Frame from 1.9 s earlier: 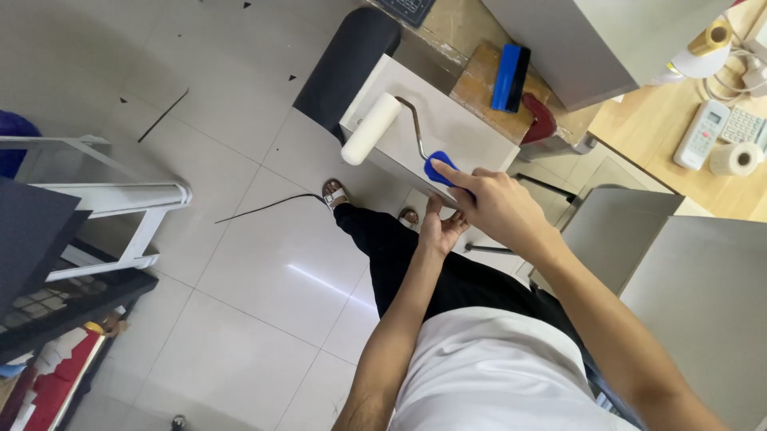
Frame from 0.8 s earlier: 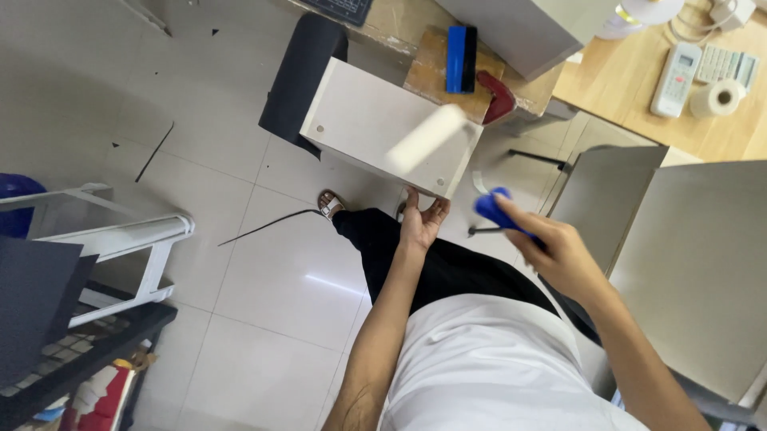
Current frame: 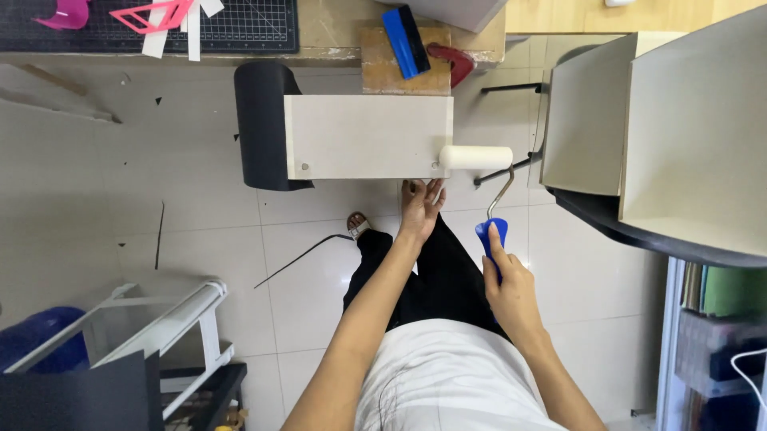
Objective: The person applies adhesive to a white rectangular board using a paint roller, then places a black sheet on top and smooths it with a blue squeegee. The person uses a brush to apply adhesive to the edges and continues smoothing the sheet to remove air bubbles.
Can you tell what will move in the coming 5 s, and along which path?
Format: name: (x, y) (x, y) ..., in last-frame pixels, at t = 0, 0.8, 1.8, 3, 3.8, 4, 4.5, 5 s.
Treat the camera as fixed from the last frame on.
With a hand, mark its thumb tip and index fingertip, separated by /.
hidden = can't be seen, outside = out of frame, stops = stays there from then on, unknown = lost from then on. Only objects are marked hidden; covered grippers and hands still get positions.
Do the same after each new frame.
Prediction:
paint roller with blue handle: (501, 192) (484, 212) (528, 238) (484, 194) (499, 195) (495, 183) (456, 189) (386, 218)
white rectangular board box: (369, 136) (370, 137) (377, 136) (373, 134) (425, 137) (445, 134) (440, 130) (449, 138)
black sheet: (264, 125) (264, 125) (278, 118) (270, 116) (301, 127) (329, 130) (332, 128) (335, 124)
left hand: (417, 171)/(416, 169) (429, 182)/(416, 174) (328, 175)/(292, 153) (331, 170)/(303, 149) (377, 184)/(361, 188) (399, 187)/(369, 162) (372, 181)/(356, 176) (361, 184)/(358, 168)
right hand: (488, 262)/(490, 226) (471, 289)/(473, 249) (528, 330)/(544, 279) (543, 223)/(518, 206) (561, 257)/(539, 221) (520, 266)/(514, 213) (452, 268)/(452, 229) (388, 299)/(387, 256)

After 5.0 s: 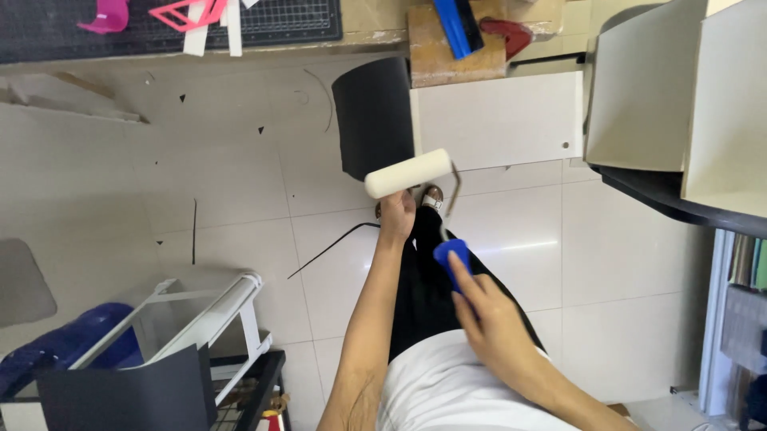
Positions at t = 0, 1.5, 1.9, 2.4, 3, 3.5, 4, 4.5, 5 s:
paint roller with blue handle: (448, 215) (437, 242) (496, 216) (474, 192) (480, 188) (505, 185) outside outside outside
white rectangular board box: (497, 122) (499, 124) (489, 128) (490, 117) (497, 111) (502, 115) (491, 128) (493, 86) (535, 80)
black sheet: (373, 117) (374, 124) (362, 124) (367, 121) (371, 118) (378, 120) (366, 128) (372, 85) (369, 90)
left hand: (406, 178)/(401, 161) (409, 177)/(404, 165) (410, 179)/(410, 169) (409, 179)/(409, 163) (408, 179)/(408, 165) (409, 181)/(408, 167) (422, 190)/(421, 177) (427, 205)/(418, 176) (408, 193)/(389, 144)
right hand: (456, 299)/(453, 254) (429, 326)/(432, 283) (556, 286)/(530, 252) (547, 225)/(511, 211) (555, 219)/(515, 206) (583, 216)/(541, 202) (462, 84)/outside (300, 127)/(280, 46) (365, 175)/(340, 141)

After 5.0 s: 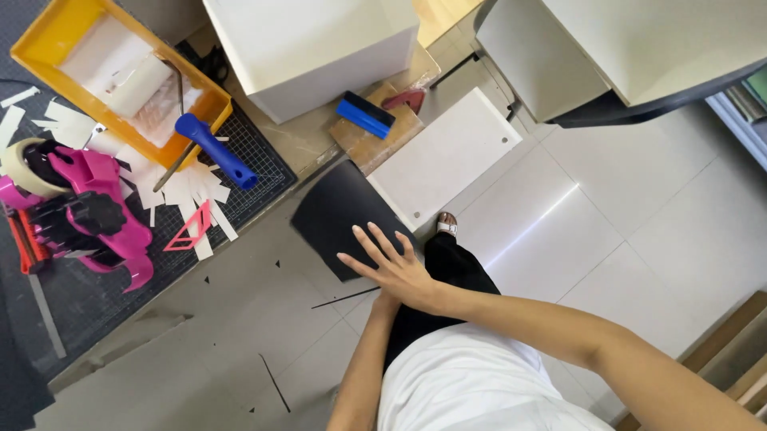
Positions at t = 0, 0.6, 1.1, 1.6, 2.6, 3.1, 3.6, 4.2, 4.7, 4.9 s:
white rectangular board box: (443, 158) (441, 156) (442, 155) (444, 152) (437, 159) (439, 156) (465, 155) stops
black sheet: (345, 218) (323, 245) (359, 214) (357, 215) (354, 217) (358, 217) (357, 224) stops
left hand: (420, 250)/(382, 227) (423, 271)/(396, 252) (410, 250)/(399, 224) (411, 248)/(401, 225) (408, 257)/(394, 235) (412, 250)/(401, 231) (405, 282)/(404, 274) outside outside outside
right hand: (379, 259)/(346, 250) (411, 250)/(403, 232) (425, 234)/(414, 215) (423, 235)/(415, 210) (502, 169)/(510, 144) (542, 150)/(523, 137) (397, 170)/(371, 166) unknown

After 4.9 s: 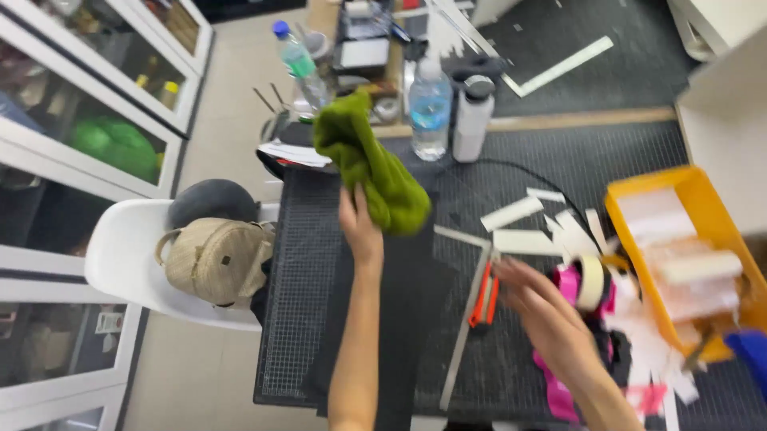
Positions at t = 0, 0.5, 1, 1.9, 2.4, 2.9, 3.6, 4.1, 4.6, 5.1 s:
green cloth: (372, 165) (456, 335) (458, 334) (443, 333) stops
left hand: (357, 185)/(359, 170) (435, 360)/(432, 355) (477, 358)/(456, 360) outside outside outside outside outside outside outside
right hand: (530, 294)/(510, 265) (453, 381)/(450, 391) (521, 402)/(528, 402) outside outside outside outside outside outside outside

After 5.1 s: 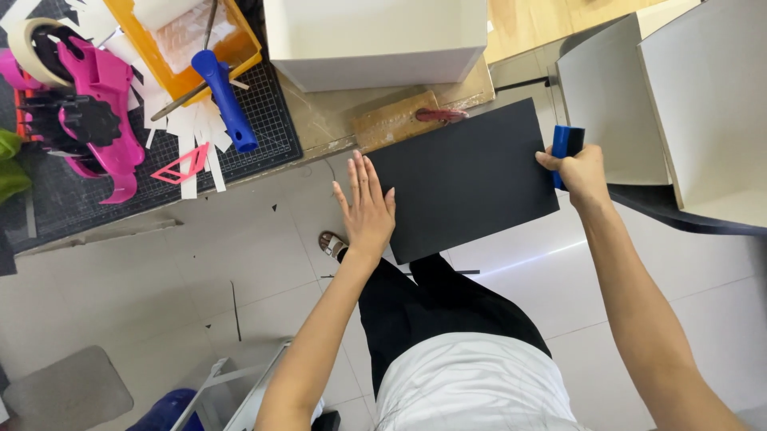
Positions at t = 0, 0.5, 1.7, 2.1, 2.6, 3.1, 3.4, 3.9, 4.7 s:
black sheet: (461, 181) (462, 179) (402, 204) (405, 203) (402, 207) (395, 214) (420, 202) (462, 185) (459, 190)
blue squeegee: (567, 150) (569, 149) (522, 200) (519, 208) (524, 238) (547, 217) (432, 199) (428, 171) (428, 175)
left hand: (391, 190)/(370, 159) (418, 186)/(384, 159) (469, 188)/(442, 156) (485, 182)/(478, 148) (486, 188)/(481, 175) (457, 183)/(446, 152) (359, 222)/(348, 215) (378, 184)/(373, 181) (395, 214)/(391, 231)
right hand: (538, 157)/(547, 156) (538, 156)/(548, 156) (509, 182)/(496, 187) (512, 191)/(497, 192) (524, 217)/(510, 216) (554, 206)/(554, 189) (433, 185)/(424, 175) (424, 170)/(435, 141) (425, 171)/(429, 147)

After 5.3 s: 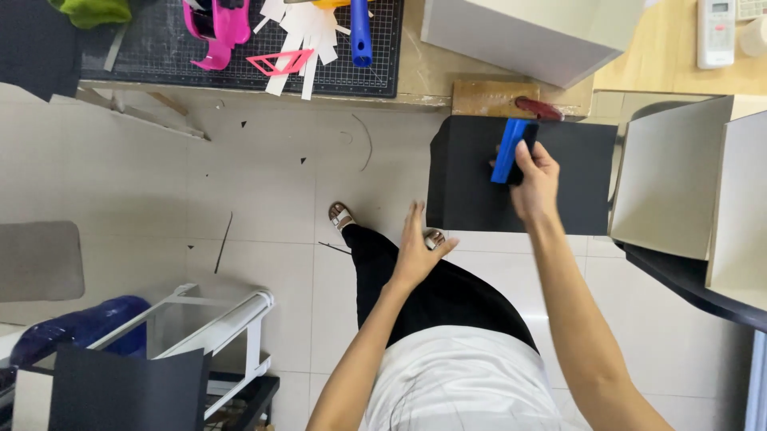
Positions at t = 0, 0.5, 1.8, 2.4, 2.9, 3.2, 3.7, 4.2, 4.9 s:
blue squeegee: (513, 151) (466, 190) (442, 210) (543, 179) (455, 220) (456, 223) (450, 221) (464, 211) (462, 200)
left hand: (459, 241)/(422, 201) (469, 216)/(440, 180) (469, 218)/(447, 189) (467, 221)/(441, 182) (459, 224)/(443, 185) (456, 223)/(441, 185) (456, 226)/(442, 187) (456, 227)/(441, 187) (454, 232)/(440, 189)
right hand: (520, 142)/(515, 144) (466, 193)/(458, 174) (441, 216)/(426, 203) (534, 179)/(557, 153) (451, 219)/(472, 205) (449, 223)/(471, 211) (447, 219)/(465, 208) (460, 208)/(482, 198) (455, 196)/(483, 187)

